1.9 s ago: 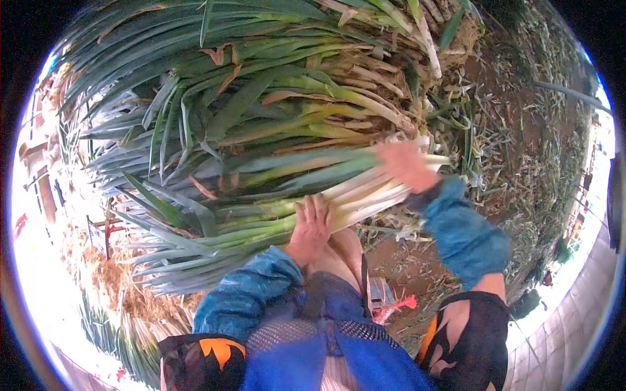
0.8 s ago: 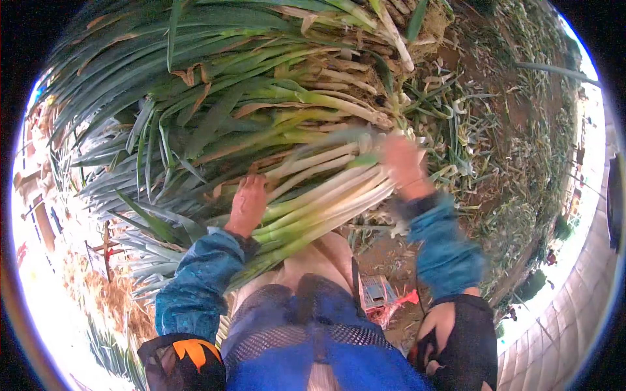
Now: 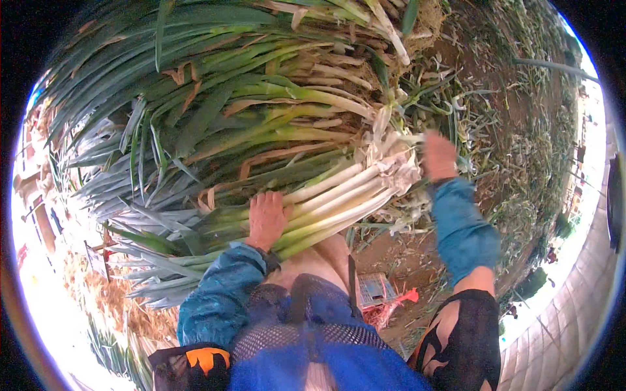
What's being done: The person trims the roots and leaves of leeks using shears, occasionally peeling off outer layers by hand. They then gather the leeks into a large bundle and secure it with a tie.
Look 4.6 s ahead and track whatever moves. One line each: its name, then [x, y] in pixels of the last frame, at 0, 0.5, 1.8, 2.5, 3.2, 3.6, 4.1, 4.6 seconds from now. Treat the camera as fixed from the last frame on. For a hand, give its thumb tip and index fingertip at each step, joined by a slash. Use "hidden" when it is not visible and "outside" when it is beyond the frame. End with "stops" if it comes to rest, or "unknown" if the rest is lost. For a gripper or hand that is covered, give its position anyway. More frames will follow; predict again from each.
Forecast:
bunch of peeled leeks: [279, 223] [264, 235] [265, 240] [277, 230] stops
left hand: [290, 208]/[279, 200] [293, 216]/[282, 202] [294, 227]/[285, 207] [298, 213]/[289, 198] [302, 202]/[285, 177] [302, 214]/[290, 197] [302, 221]/[292, 206] [303, 222]/[293, 208]
right hand: [428, 141]/[429, 140] [309, 183]/[298, 150] [323, 184]/[323, 181] [383, 160]/[388, 157] [384, 184]/[387, 178] [362, 173]/[376, 154] [484, 156]/[489, 156] [382, 178]/[384, 180]

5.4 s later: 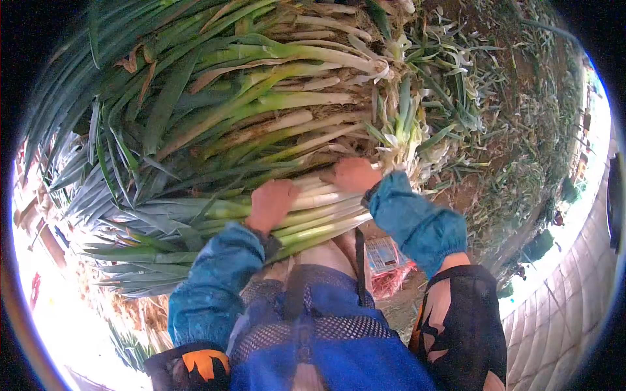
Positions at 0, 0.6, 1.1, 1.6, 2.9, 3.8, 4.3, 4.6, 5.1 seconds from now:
bunch of peeled leeks: [266, 225] [282, 225] [276, 228] [273, 229] [292, 228] stops
left hand: [297, 197]/[286, 193] [312, 195]/[297, 196] [311, 201]/[296, 204] [311, 204]/[295, 206] [320, 194]/[307, 197] [318, 196]/[304, 196] stops
right hand: [332, 181]/[333, 177] [349, 184]/[363, 157] [478, 152]/[481, 151] [332, 189]/[336, 178] [384, 160]/[386, 154] [425, 166]/[427, 164] [374, 170]/[380, 168] [394, 156]/[399, 157] [416, 177]/[412, 179]

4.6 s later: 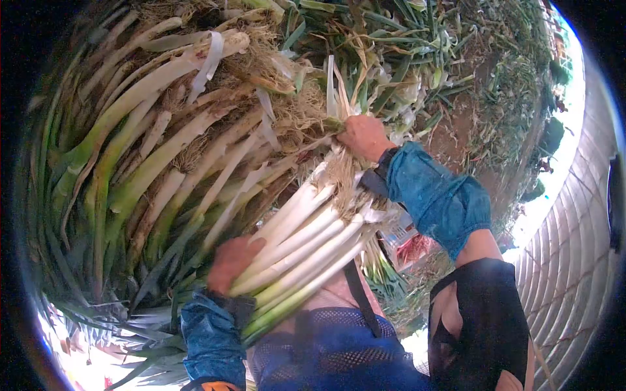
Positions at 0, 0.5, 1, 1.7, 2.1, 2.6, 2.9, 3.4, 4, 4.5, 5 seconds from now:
bunch of peeled leeks: [249, 291] [248, 288] [254, 286] [250, 285] [254, 288] [258, 287] [264, 283] [249, 288] [254, 287] [254, 287] [255, 293]
right hand: [341, 136]/[351, 133] [388, 145]/[386, 147] [479, 87]/[480, 87] [369, 117]/[372, 117] [392, 146]/[389, 152] [409, 118]/[412, 116] [510, 102]/[506, 107] [452, 152]/[452, 145] [367, 131]/[370, 130] [429, 118]/[424, 111] [368, 130]/[375, 128]

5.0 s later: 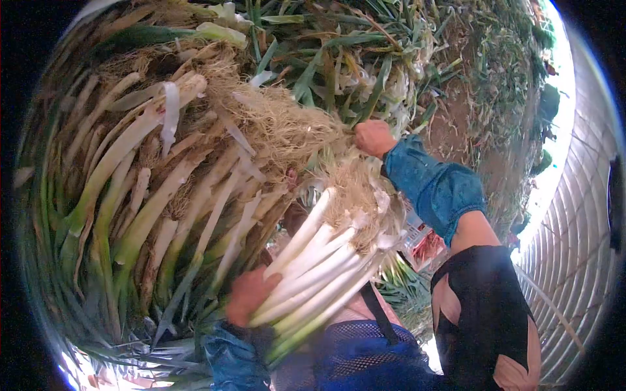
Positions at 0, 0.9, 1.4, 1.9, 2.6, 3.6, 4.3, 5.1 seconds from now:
bunch of peeled leeks: [266, 321] [267, 320] [262, 320] [260, 321] [259, 319] [253, 316] [255, 318] [265, 327]
left hand: [279, 277]/[267, 273] [270, 274]/[264, 271] [266, 279]/[256, 275] [263, 269]/[256, 268] [261, 269]/[255, 271] [257, 274]/[249, 272] [255, 269]/[252, 272] [286, 296]/[273, 288]
right hand: [358, 139]/[365, 136] [473, 107]/[480, 98] [457, 114]/[456, 106] [430, 145]/[431, 138] [387, 195]/[384, 183] [447, 107]/[451, 114] [439, 132]/[443, 135] [345, 187]/[334, 181]

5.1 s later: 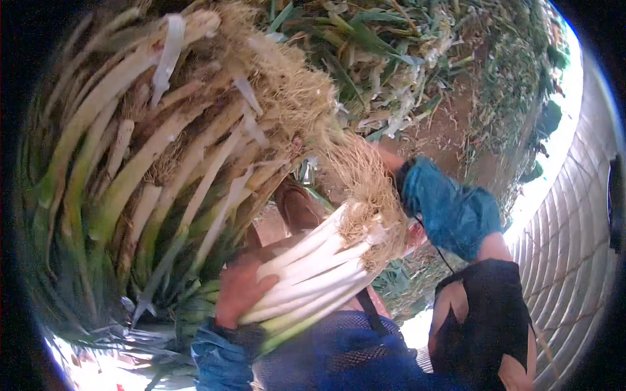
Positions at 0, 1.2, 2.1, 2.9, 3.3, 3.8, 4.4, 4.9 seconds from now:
bunch of peeled leeks: [252, 311] [256, 306] [256, 297] [263, 284] [264, 288] [260, 296] [287, 264] [269, 240]
left hand: [277, 277]/[263, 267] [284, 296]/[266, 280] [284, 297]/[270, 272] [274, 305]/[268, 278] [269, 319]/[257, 291] [250, 371]/[230, 344] [254, 340]/[257, 320] [292, 311]/[285, 296]
right hand: [351, 163]/[339, 156] [392, 231]/[384, 215] [522, 115]/[520, 95] [493, 65]/[491, 65] [235, 277]/[227, 268] [238, 327]/[239, 306] [277, 319]/[278, 286] [314, 349]/[293, 314]

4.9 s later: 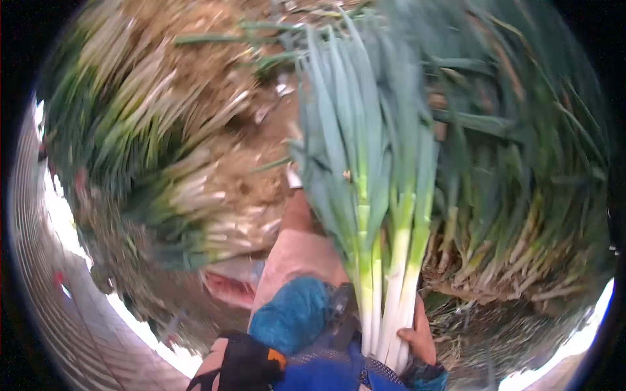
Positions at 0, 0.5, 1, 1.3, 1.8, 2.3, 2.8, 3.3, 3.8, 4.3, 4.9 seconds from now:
bunch of peeled leeks: [381, 215] [300, 168] [131, 217] [159, 204] [159, 204] [159, 204] [159, 204] hidden hidden hidden hidden
left hand: [346, 250]/[361, 241] [241, 235]/[267, 219] [120, 239]/[127, 231] [186, 282]/[195, 279] [156, 238]/[164, 238] [126, 150]/[133, 151] [145, 160]/[154, 155] [186, 217]/[192, 218] [119, 128]/[127, 120] [562, 155]/[525, 123] unknown
right hand: [397, 334]/[411, 294] outside/[238, 341] [102, 272]/[98, 239] [202, 162]/[213, 135] [371, 325]/[385, 315] [333, 343]/[342, 334] [360, 381]/[365, 379] [355, 364]/[366, 342] [415, 352]/[411, 344] [521, 335]/[515, 329] unknown

